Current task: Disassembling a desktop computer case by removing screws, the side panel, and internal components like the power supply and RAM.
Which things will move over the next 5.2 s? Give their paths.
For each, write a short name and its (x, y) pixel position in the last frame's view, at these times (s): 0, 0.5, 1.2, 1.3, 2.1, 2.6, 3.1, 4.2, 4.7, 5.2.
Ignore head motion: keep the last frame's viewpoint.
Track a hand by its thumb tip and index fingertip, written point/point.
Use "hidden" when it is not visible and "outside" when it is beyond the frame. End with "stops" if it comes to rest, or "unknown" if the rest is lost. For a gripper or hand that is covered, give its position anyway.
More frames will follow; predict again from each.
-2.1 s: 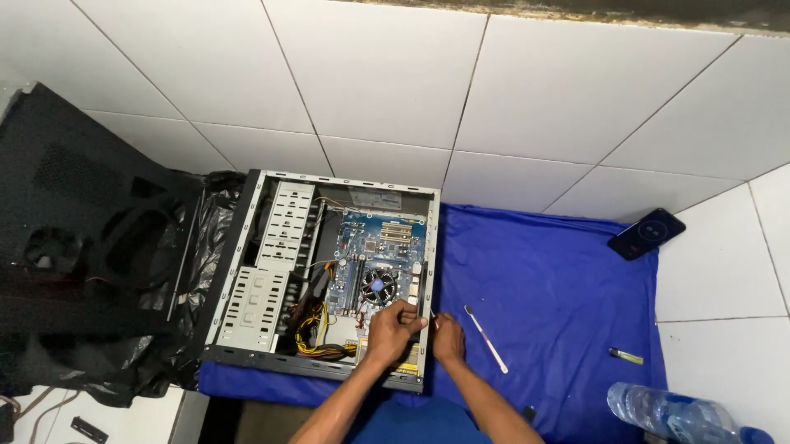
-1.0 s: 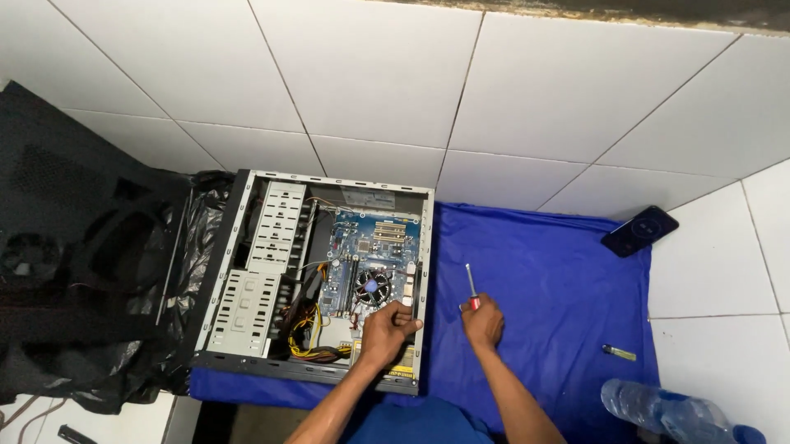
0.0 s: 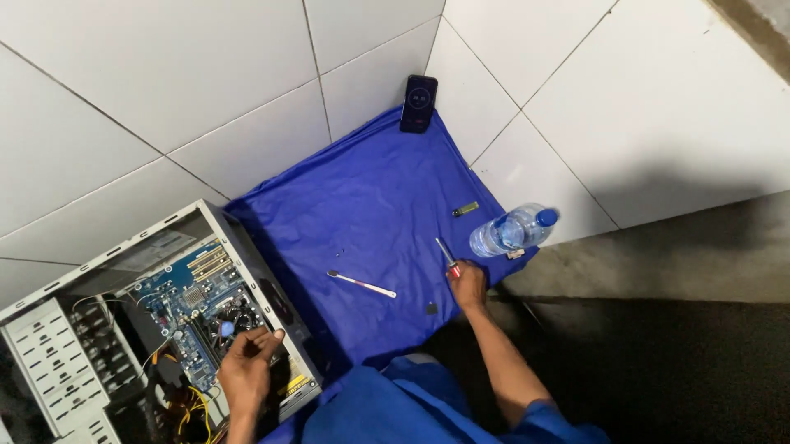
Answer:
red-handled screwdriver: (451, 264) (431, 287) (346, 248) (345, 248) (292, 298) (220, 366) (188, 404) outside (235, 406) (243, 372)
black case fan: (262, 311) (259, 310) (257, 312) (258, 311) (260, 307) (162, 355) (131, 392) outside outside outside
left hand: (280, 336)/(269, 330) (280, 335)/(270, 329) (285, 335)/(275, 335) (286, 334)/(276, 336) (268, 330)/(267, 327) (177, 407)/(167, 398) outside outside outside outside
right hand: (450, 272)/(450, 266) (435, 295)/(433, 293) (348, 259)/(350, 254) (347, 259)/(346, 251) (282, 316)/(282, 305) (190, 404)/(197, 351) outside/(149, 373) outside/(135, 436) (217, 423)/(229, 397) (242, 393)/(244, 357)

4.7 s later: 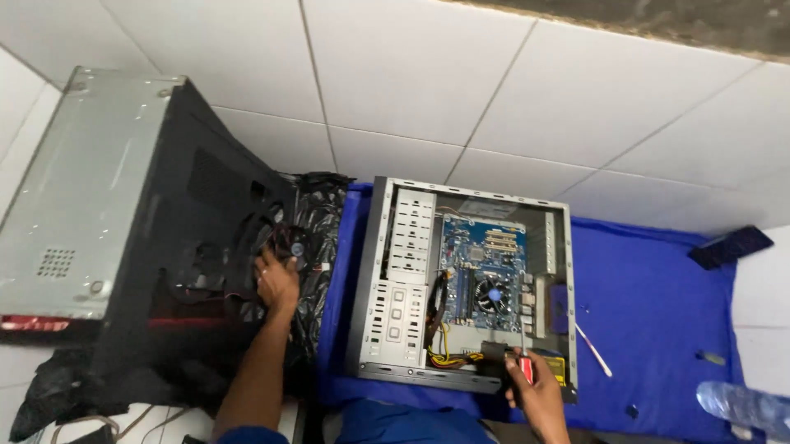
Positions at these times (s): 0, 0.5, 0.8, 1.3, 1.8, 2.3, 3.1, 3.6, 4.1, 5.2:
red-handled screwdriver: (525, 361) (555, 344) (605, 347) (601, 371) (610, 382) (600, 381) (589, 383) (589, 378) (587, 359) (564, 353)
left hand: (293, 259)/(262, 247) (381, 293)/(374, 272) (488, 344)/(491, 337) (516, 364)/(507, 344) (516, 361)/(507, 343) (522, 363)/(506, 344) (527, 362)/(514, 346) (524, 364)/(511, 347) stops
right hand: (509, 362)/(513, 350) (549, 359)/(556, 334) (599, 358)/(603, 335) (608, 385)/(601, 371) (616, 385)/(604, 380) (608, 390)/(598, 379) (596, 391)/(589, 380) (596, 381)/(590, 371) (592, 362)/(585, 354) (576, 344)/(572, 346)

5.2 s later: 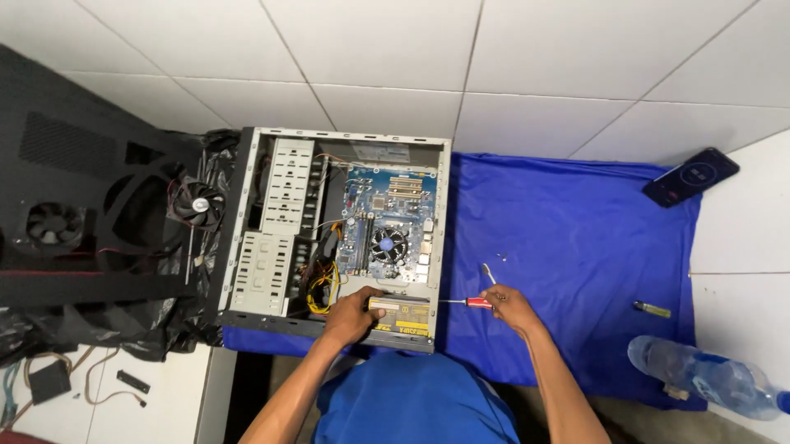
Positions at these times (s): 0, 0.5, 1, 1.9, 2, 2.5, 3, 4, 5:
power supply with yellow label: (400, 317) (400, 317) (400, 317) (387, 316) (385, 316) (374, 309) (345, 306) (353, 295) (353, 295)
left hand: (384, 312)/(381, 296) (385, 312)/(381, 296) (384, 312)/(381, 296) (361, 297)/(365, 288) (361, 283)/(358, 281) (376, 300)/(378, 297) (360, 296)/(361, 298) (334, 246)/(342, 249) (340, 239)/(346, 241)
right hand: (483, 294)/(482, 296) (480, 309)/(481, 296) (478, 300)/(480, 303) (408, 332)/(397, 304) (398, 331)/(394, 299) (391, 311)/(387, 293) (372, 301)/(369, 292) (341, 229)/(349, 232) (334, 233)/(343, 234)

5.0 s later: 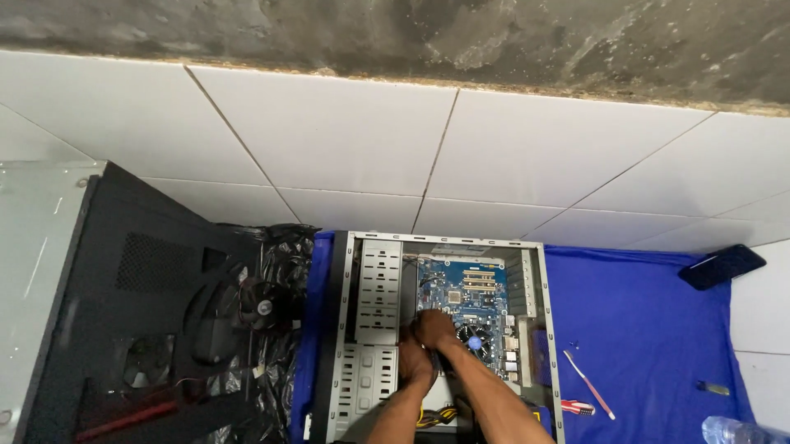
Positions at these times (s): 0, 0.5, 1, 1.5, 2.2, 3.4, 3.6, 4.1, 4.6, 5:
power supply with yellow label: (523, 418) (523, 418) (523, 418) (523, 418) (495, 432) outside outside (231, 378) (274, 364) (272, 369)
left hand: (417, 334)/(420, 335) (416, 339)/(417, 340) (410, 326)/(416, 333) (442, 344)/(442, 361) (479, 403)/(457, 392) outside outside (258, 378)/(193, 387) (285, 372)/(245, 373) (286, 380)/(228, 360)
right hand: (416, 329)/(421, 328) (418, 333)/(425, 330) (414, 330)/(420, 337) (450, 327)/(448, 343) (509, 402)/(508, 384) outside outside (480, 411)/(476, 382) (521, 430)/(516, 411) (510, 432)/(508, 414)

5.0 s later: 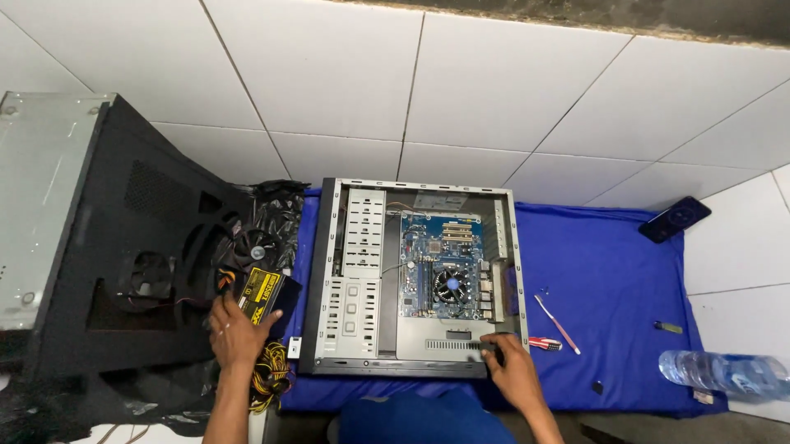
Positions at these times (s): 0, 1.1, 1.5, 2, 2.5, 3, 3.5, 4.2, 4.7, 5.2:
pair of green RAM sticks: (427, 285) (427, 285) (427, 285) (427, 285) (427, 285) (427, 285) (427, 285) (423, 282) (450, 305) (478, 307)
left hand: (280, 313)/(227, 295) (409, 338)/(408, 339) (408, 339)/(408, 341) (408, 339)/(409, 339) (409, 339)/(410, 342) (410, 337)/(410, 344) (409, 341)/(408, 343) (409, 338)/(409, 339) (445, 325)/(444, 330) (485, 339)/(476, 345)
right hand: (484, 354)/(483, 340) (451, 339)/(431, 311) (455, 332)/(432, 314) (448, 336)/(449, 338) (448, 283)/(436, 256) (442, 269)/(429, 257) (442, 269)/(428, 255) (427, 258)/(432, 263) (465, 278)/(469, 287) (491, 320)/(490, 313)

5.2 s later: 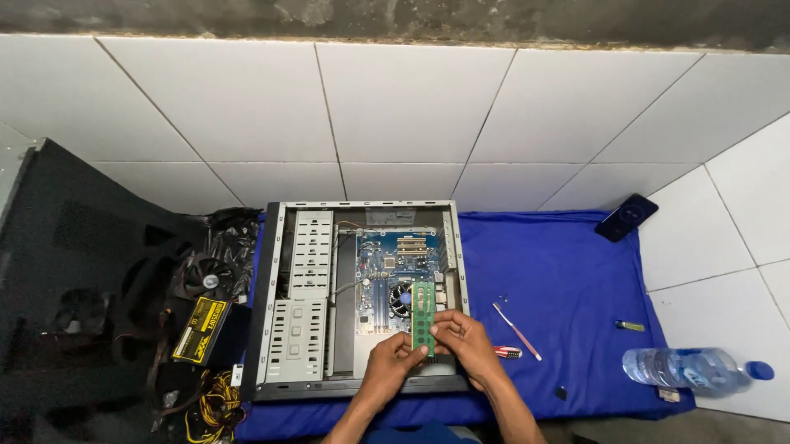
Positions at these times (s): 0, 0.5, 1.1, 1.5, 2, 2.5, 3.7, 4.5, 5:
pair of green RAM sticks: (423, 317) (455, 327) (471, 317) (467, 316) (490, 296) (486, 289) (479, 294) stops
left hand: (426, 349)/(417, 356) (457, 354)/(454, 354) (466, 337)/(466, 335) (466, 340)/(468, 331) (466, 347)/(456, 324) (392, 328)/(388, 316) (392, 316)/(383, 314) (378, 290)/(392, 281) (382, 286)/(385, 285)
right hand: (431, 330)/(432, 323) (456, 343)/(462, 334) (484, 333)/(485, 324) (474, 328)/(474, 318) (491, 305)/(488, 303) (490, 295)/(489, 294) (422, 319)/(422, 317) (424, 302)/(422, 298) (418, 277)/(416, 283)

